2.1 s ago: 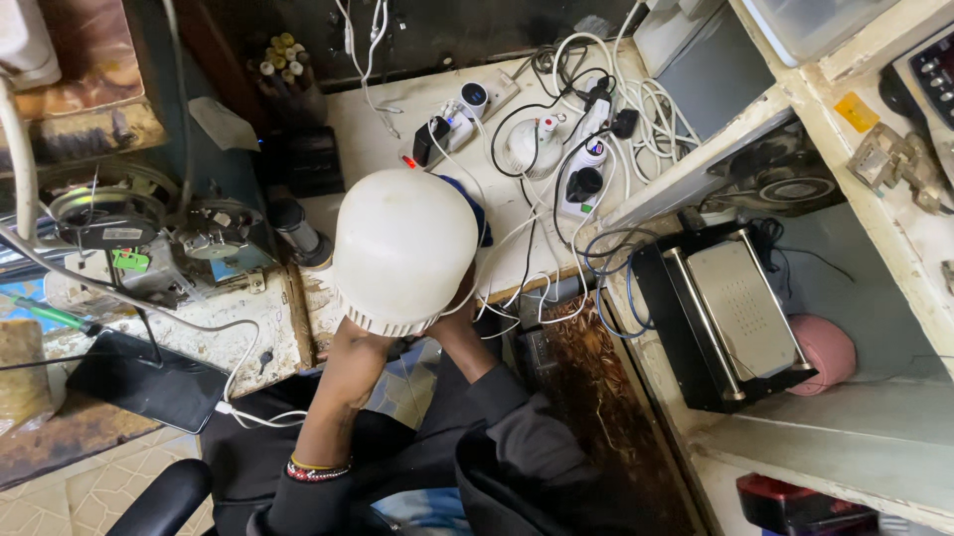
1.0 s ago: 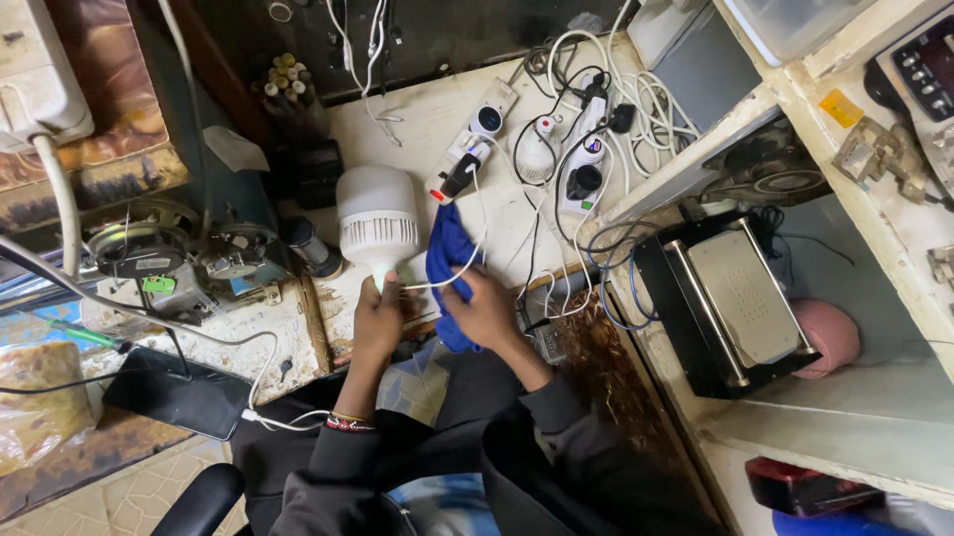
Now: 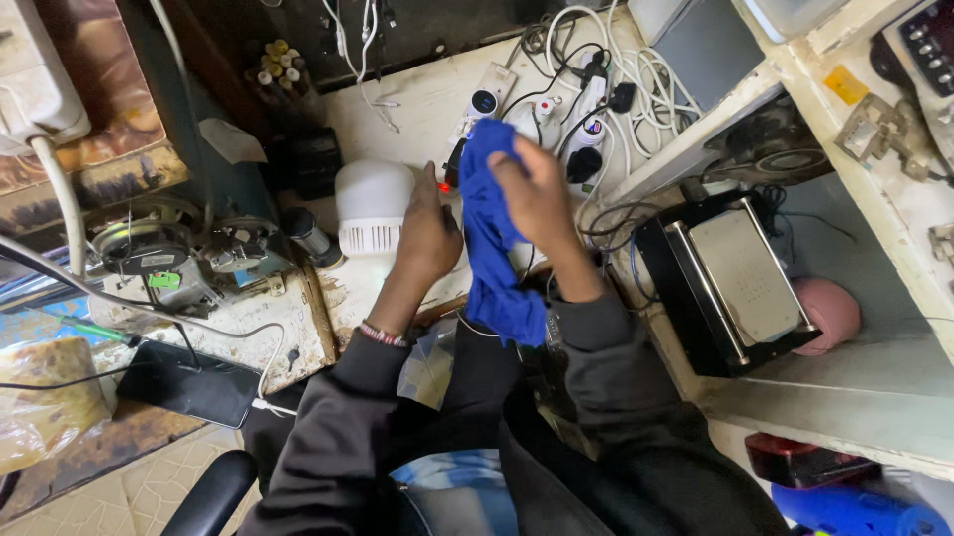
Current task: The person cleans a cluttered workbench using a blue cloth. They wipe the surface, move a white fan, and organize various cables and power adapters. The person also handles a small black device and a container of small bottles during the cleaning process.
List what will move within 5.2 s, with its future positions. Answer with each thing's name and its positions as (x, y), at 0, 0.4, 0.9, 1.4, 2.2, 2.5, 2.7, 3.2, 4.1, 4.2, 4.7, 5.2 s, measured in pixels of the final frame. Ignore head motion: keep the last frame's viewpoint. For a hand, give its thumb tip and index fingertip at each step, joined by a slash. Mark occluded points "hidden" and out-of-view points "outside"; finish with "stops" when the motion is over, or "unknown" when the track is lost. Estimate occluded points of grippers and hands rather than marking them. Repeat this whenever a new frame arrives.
blue cloth: (495, 231) (488, 237) (466, 284) (540, 340) (465, 79) (494, 47) (503, 52) (501, 51) (511, 53) stops
left hand: (452, 217)/(434, 170) (474, 252)/(462, 186) (405, 263)/(482, 234) (488, 335)/(494, 261) (472, 197)/(438, 163) (470, 194)/(436, 161) (465, 198)/(435, 163) (467, 199)/(437, 164) (499, 102)/(484, 101) (493, 98)/(480, 103) (490, 89)/(479, 98) (486, 84)/(477, 95)
right hand: (502, 176)/(496, 177) (494, 194)/(484, 189) (560, 337)/(551, 322) (592, 323)/(543, 295) (484, 123)/(468, 71) (498, 50)/(489, 11) (508, 98)/(490, 81) (507, 82)/(499, 76) (487, 103)/(470, 58) (482, 96)/(473, 56) (507, 102)/(480, 73) (504, 111)/(482, 78)

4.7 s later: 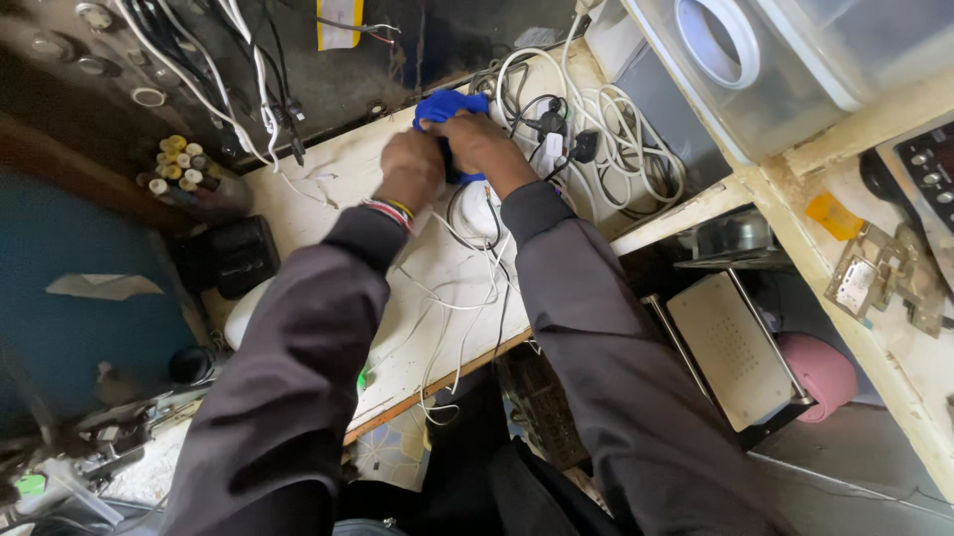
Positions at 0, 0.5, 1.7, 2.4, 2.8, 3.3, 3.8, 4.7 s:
blue cloth: (449, 116) (451, 117) (455, 114) (457, 116) (469, 120) (449, 133) stops
white power strip with red light: hidden hidden (412, 217) (417, 212) (422, 193) (412, 190) (413, 190) (424, 199)
white adapter with round black face: hidden hidden hidden hidden hidden (392, 159) (366, 186) (359, 197)
left hand: (434, 153)/(425, 160) (429, 148)/(422, 157) (433, 141)/(427, 149) (432, 196)/(437, 170) (443, 191)/(433, 169) (416, 171)/(399, 157) (380, 189)/(371, 179) (416, 245)/(409, 200)
right hand: (454, 167)/(421, 136) (451, 175)/(425, 139) (447, 177)/(433, 150) (456, 168)/(452, 156) (449, 180)/(442, 143) (436, 188)/(423, 138) (439, 183)/(417, 125) (435, 187)/(411, 124)

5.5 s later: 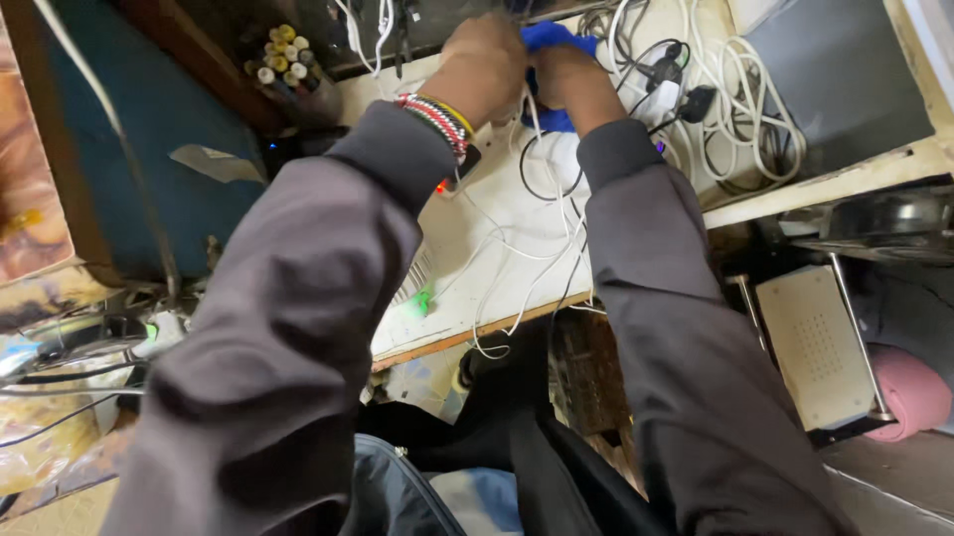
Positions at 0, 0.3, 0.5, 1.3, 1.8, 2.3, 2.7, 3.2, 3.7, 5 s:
blue cloth: (553, 63) (549, 69) (549, 67) (542, 89) (548, 82) (554, 67) (497, 147) (445, 168) (469, 128) (527, 86)
white power strip with red light: (492, 141) (488, 129) (491, 129) (481, 124) (496, 119) (478, 148) (529, 89) (498, 116) (477, 149) (479, 154)
black charger with white cable: (467, 161) (467, 161) (467, 161) (467, 153) (476, 156) (491, 239) stops
left hand: (507, 133)/(506, 68) (484, 121)/(452, 69) (480, 122)/(446, 53) (443, 168)/(449, 153) (472, 191)/(453, 158) (491, 261)/(478, 223) (473, 216)/(415, 168) (461, 204)/(389, 163) (444, 186)/(417, 154) (481, 194)/(442, 168)
right hand: (538, 117)/(526, 82) (527, 133)/(507, 53) (527, 128)/(512, 53) (523, 122)/(506, 48) (530, 119)/(511, 45) (559, 49)/(570, 22) (447, 156)/(452, 103) (468, 218)/(419, 169) (492, 174)/(442, 157) (454, 97)/(526, 65)

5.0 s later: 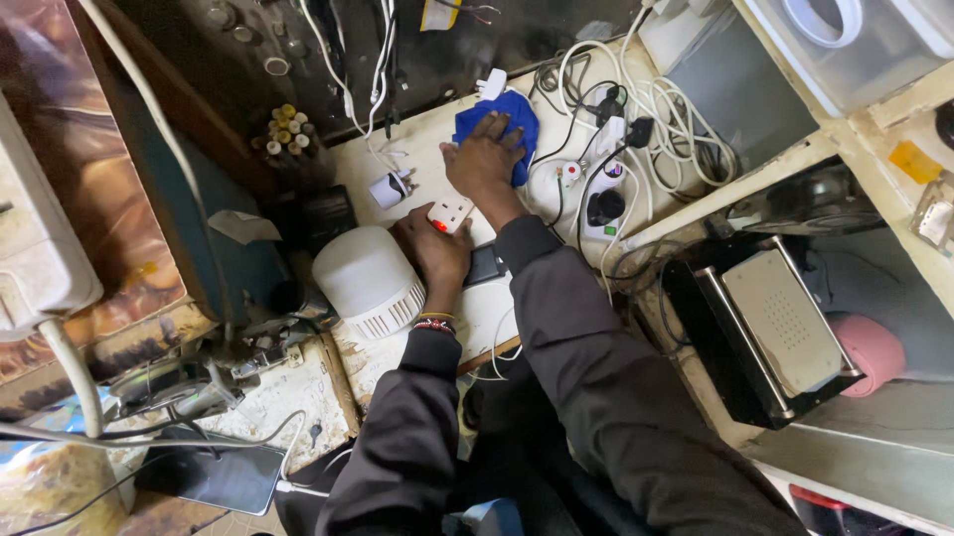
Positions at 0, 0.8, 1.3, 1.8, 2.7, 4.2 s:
blue cloth: (499, 131) (475, 164) (500, 142) (511, 228) (510, 249) (510, 249)
white power strip with red light: (462, 194) (480, 168) (475, 183) (480, 171) (481, 167) (484, 157)
black charger with white cable: (484, 264) (484, 264) (484, 264) (484, 264) (499, 276) (469, 198)
right hand: (438, 146)/(496, 114) (471, 208)/(468, 163) (481, 197)/(491, 150) (529, 250)/(504, 212) (504, 314)/(493, 265) (469, 217)/(469, 190)

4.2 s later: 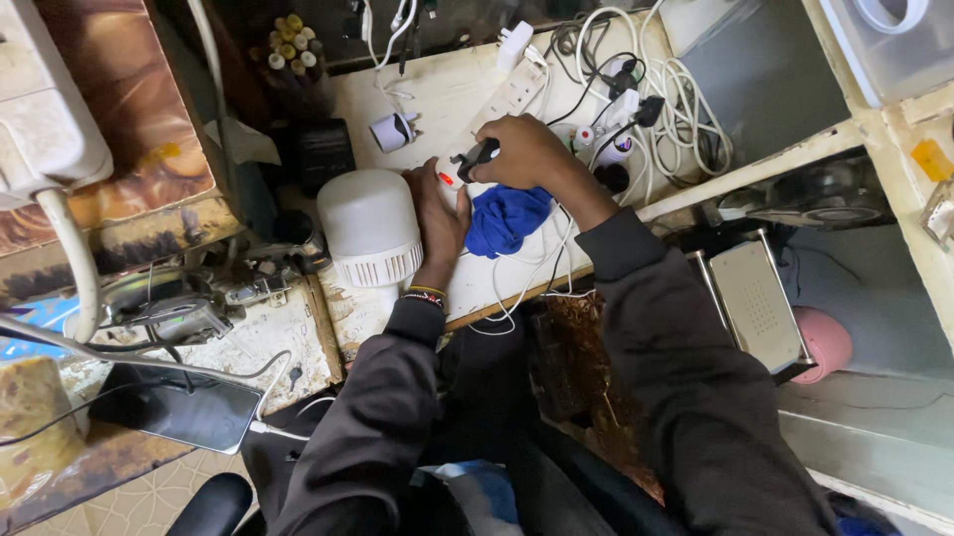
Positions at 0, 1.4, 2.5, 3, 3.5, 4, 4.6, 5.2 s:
white power strip with red light: (495, 116) (503, 119) (497, 120) (494, 133) (516, 113) (517, 113) (500, 129) (491, 131)
white charger with white cable: (514, 43) (514, 43) (515, 41) (490, 115) hidden hidden (483, 138) (483, 138)
right hand: (476, 176)/(478, 148) (386, 141)/(371, 123) (486, 66)/(523, 27) (507, 122)/(483, 109) (491, 120)/(481, 127) (461, 127)/(453, 129) (481, 113)/(469, 108) (504, 140)/(491, 132)

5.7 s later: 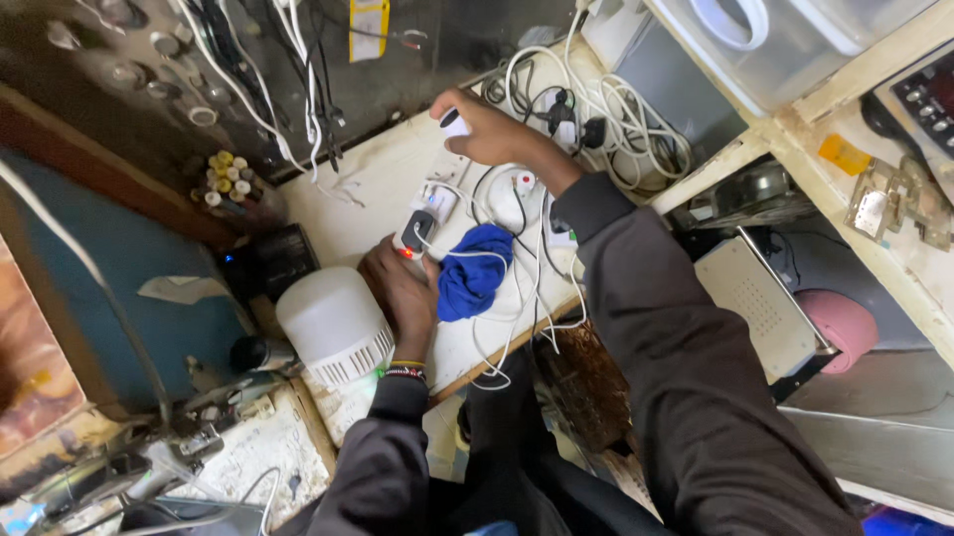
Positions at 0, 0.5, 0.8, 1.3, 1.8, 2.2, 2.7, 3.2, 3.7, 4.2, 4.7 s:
white power strip with red light: (444, 176) (441, 184) (443, 184) (441, 183) (443, 184) (443, 188) (443, 197) (439, 194) (436, 192) (432, 190) (428, 190)
white adapter with round black face: (453, 124) (458, 140) (453, 150) (451, 155) (442, 158) (444, 164) (445, 177) (447, 174) (438, 174) stops
left hand: (427, 267)/(396, 245) (426, 266)/(396, 245) (427, 268)/(395, 243) (427, 268)/(397, 243) (426, 269)/(395, 244) (428, 268)/(396, 244) (430, 264)/(398, 241) (419, 266)/(378, 242) (413, 267)/(377, 240) (409, 267)/(371, 239) (400, 268)/(362, 240)
right hand: (447, 149)/(429, 124) (449, 159)/(433, 129) (449, 175)/(436, 142) (452, 174)/(432, 157) (439, 184)/(431, 165) (447, 182)/(443, 177) (432, 181)/(411, 160) (445, 189)/(420, 155) (484, 129)/(467, 102) (455, 152)/(452, 143) (449, 197)/(439, 173)

